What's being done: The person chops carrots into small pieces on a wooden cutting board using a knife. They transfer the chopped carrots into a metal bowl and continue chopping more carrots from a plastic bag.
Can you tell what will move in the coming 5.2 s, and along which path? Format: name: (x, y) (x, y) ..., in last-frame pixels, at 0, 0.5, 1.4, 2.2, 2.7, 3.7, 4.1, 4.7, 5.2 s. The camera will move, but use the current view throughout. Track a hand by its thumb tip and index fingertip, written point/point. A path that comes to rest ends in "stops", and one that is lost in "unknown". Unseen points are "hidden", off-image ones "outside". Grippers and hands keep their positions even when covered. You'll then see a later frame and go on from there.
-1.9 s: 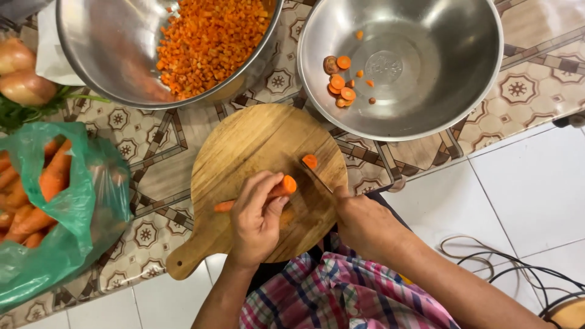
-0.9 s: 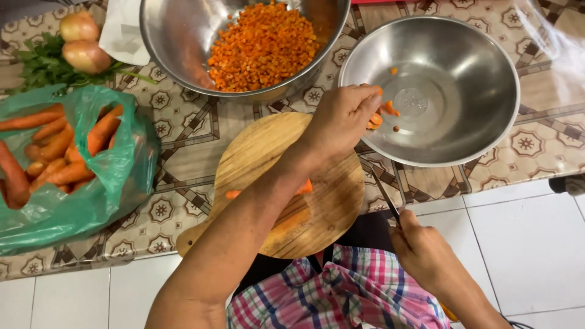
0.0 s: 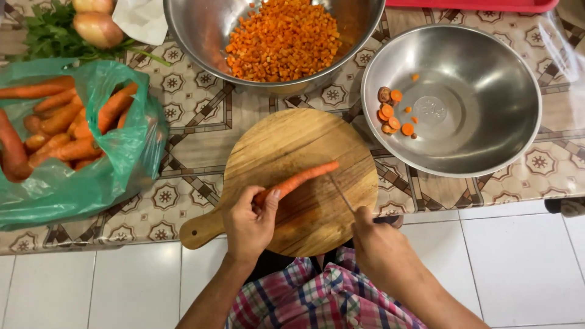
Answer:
kitchen knife: (343, 196) (318, 178) (307, 182) (294, 181) (286, 197) (303, 188) (330, 186) (331, 185) (326, 187)
carrot: (294, 182) (293, 169) (280, 177) (276, 174) (262, 182) (261, 201) (273, 201) stops
short carrot chunk: hidden hidden hidden hidden (243, 171) (243, 171) (243, 171) (289, 124) (244, 159)
left hand: (276, 192)/(268, 196) (294, 182)/(301, 169) (276, 204)/(281, 177) (277, 188)/(280, 177) (259, 200)/(259, 189) (271, 208)/(261, 196) (278, 165)/(277, 147) (296, 130)/(291, 126) (258, 153)/(254, 160)
right hand: (354, 227)/(359, 234) (329, 216)/(331, 209) (319, 215)/(329, 216) (308, 214)/(308, 211) (314, 225)/(309, 234) (311, 224)/(319, 224) (334, 217)/(341, 221) (336, 215)/(350, 224) (332, 218)/(343, 223)

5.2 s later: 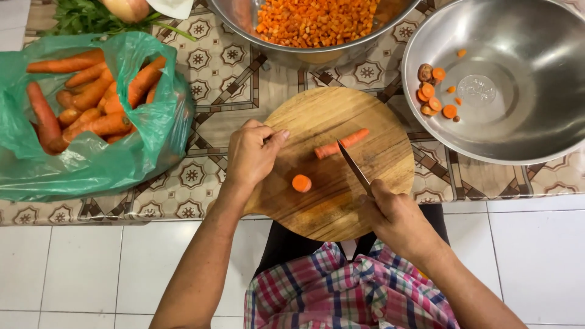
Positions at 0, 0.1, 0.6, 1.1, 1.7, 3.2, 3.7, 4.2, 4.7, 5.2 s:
kitchen knife: (357, 171) (356, 171) (343, 199) (348, 222) (335, 222) (351, 214) (342, 222) (336, 213) (347, 219) (343, 218)
carrot: (302, 184) (302, 184) (319, 196) (328, 197) (331, 193) (326, 194) stops
left hand: (286, 134)/(281, 141) (282, 129)/(279, 139) (320, 192)/(320, 190) (327, 199)/(322, 196) (329, 200)/(321, 199) (326, 200)/(323, 193) (327, 202)/(320, 200) (325, 198)/(321, 201) (323, 200)/(321, 196) (324, 202)/(318, 202)
right hand: (362, 203)/(373, 210) (363, 204)/(374, 210) (357, 229)/(361, 230) (375, 255)/(364, 250) (377, 266)/(363, 253) (385, 252)/(368, 247) (386, 260)/(368, 255) (372, 243)/(361, 241) (381, 246)/(367, 243) (381, 258)/(370, 251)

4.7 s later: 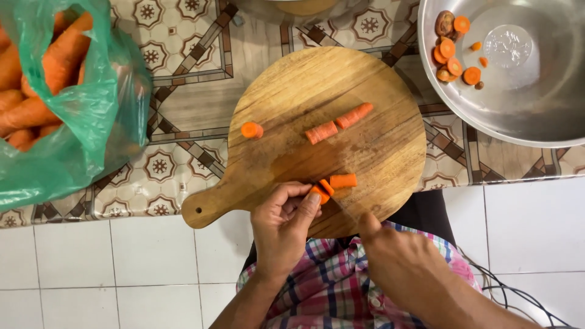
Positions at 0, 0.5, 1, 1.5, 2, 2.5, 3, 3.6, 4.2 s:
kitchen knife: (346, 209) (341, 209) (337, 208) (342, 205) (343, 212) (336, 207) stops
left hand: (319, 197)/(316, 191) (319, 199)/(312, 198) (316, 197)/(313, 198) (314, 198)/(314, 193) (316, 197)/(312, 196) (316, 198)/(312, 202) (313, 197)/(311, 195) (315, 197)/(311, 199) (314, 198)/(311, 203)
right hand: (384, 241)/(368, 235) (384, 254)/(372, 247) (376, 237)/(367, 237) (378, 242)/(373, 237) (387, 258)/(374, 249) (387, 251)/(369, 248) (379, 242)/(362, 237) (379, 253)/(371, 253) (381, 255)/(371, 245)

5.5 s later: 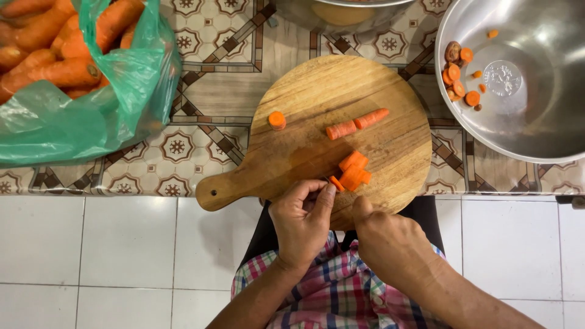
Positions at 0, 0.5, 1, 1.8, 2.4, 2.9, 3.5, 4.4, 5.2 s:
kitchen knife: (340, 187) (328, 181) (353, 204) (378, 184) (361, 199) (358, 202) (358, 200) (346, 198) (349, 193)
carrot: (335, 184) (337, 185) (333, 188) (321, 191) (315, 189) (318, 186) (320, 192) (339, 184) (345, 178)
left hand: (334, 185)/(331, 189) (340, 190)/(331, 188) (338, 189)/(331, 173) (327, 197)/(324, 181) (328, 216)/(330, 193) (301, 207)/(319, 181) (313, 199)/(327, 182) (330, 193)/(333, 177) (335, 183)/(338, 170)
right hand: (378, 227)/(368, 224) (369, 213)/(362, 212) (390, 240)/(379, 228) (380, 229)/(386, 233) (379, 234)/(386, 229) (373, 239)/(384, 244) (373, 237)/(380, 239) (375, 248)/(361, 239) (381, 242)/(367, 235)

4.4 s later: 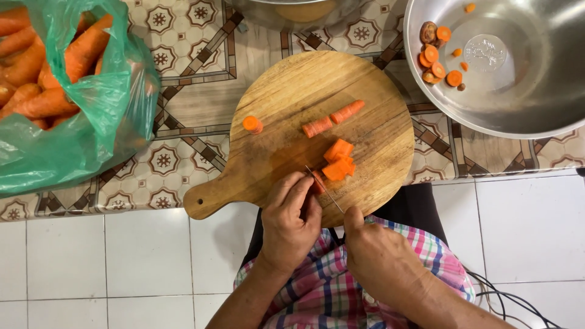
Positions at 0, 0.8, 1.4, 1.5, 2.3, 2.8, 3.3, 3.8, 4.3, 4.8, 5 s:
kitchen knife: (330, 196) (334, 189) (330, 184) (329, 182) (335, 192) (337, 190) (359, 174) (350, 178) (345, 179) (348, 191) (342, 186)
carrot: (317, 182) (322, 175) (323, 174) (322, 172) (319, 176) (319, 173) (325, 173) (318, 177) (330, 177) stops
left hand: (310, 192)/(310, 176) (314, 182)/(314, 169) (316, 181)/(315, 167) (316, 182)/(315, 167) (314, 183)/(312, 174) (313, 179)/(310, 172) (312, 185)/(333, 166) (312, 186)/(318, 174) (325, 187)/(330, 176) (323, 186)/(329, 176) (322, 182)/(327, 173)
right hand: (363, 243)/(349, 235) (369, 237)/(355, 230) (367, 227)/(353, 226) (370, 229)/(353, 224) (369, 232)/(356, 229) (379, 233)/(357, 225) (382, 212)/(383, 212) (385, 228)/(375, 216) (376, 221)/(370, 212) (380, 233)/(368, 228) (382, 229)/(367, 219)

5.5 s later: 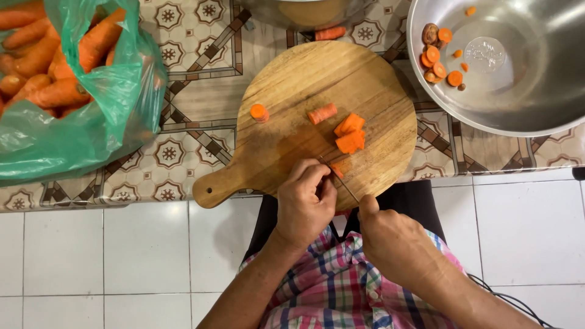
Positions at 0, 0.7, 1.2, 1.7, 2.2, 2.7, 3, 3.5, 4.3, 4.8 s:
kitchen knife: (345, 185) (345, 186) (339, 183) (341, 187) (340, 185) (360, 164) (340, 182) (350, 160) (362, 163) (342, 179)
flat carrot slice: (349, 143) (349, 143) (349, 143) (349, 143) (349, 143) (349, 143) (356, 136) (314, 145) (315, 147) (325, 167)
left hand: (325, 178)/(329, 170) (321, 181)/(324, 171) (322, 179)/(323, 175) (321, 179)/(322, 175) (323, 177)/(324, 176) (318, 161)/(319, 156) (351, 149)/(345, 127) (311, 157)/(305, 139) (298, 163)/(314, 135) (323, 183)/(318, 163)
right hand: (380, 226)/(371, 226) (374, 219)/(371, 221) (373, 220)/(366, 216) (373, 224)/(370, 226) (361, 212)/(363, 210) (368, 208)/(377, 203) (372, 220)/(359, 218) (378, 181)/(381, 189) (373, 205)/(375, 191) (368, 217)/(366, 214)

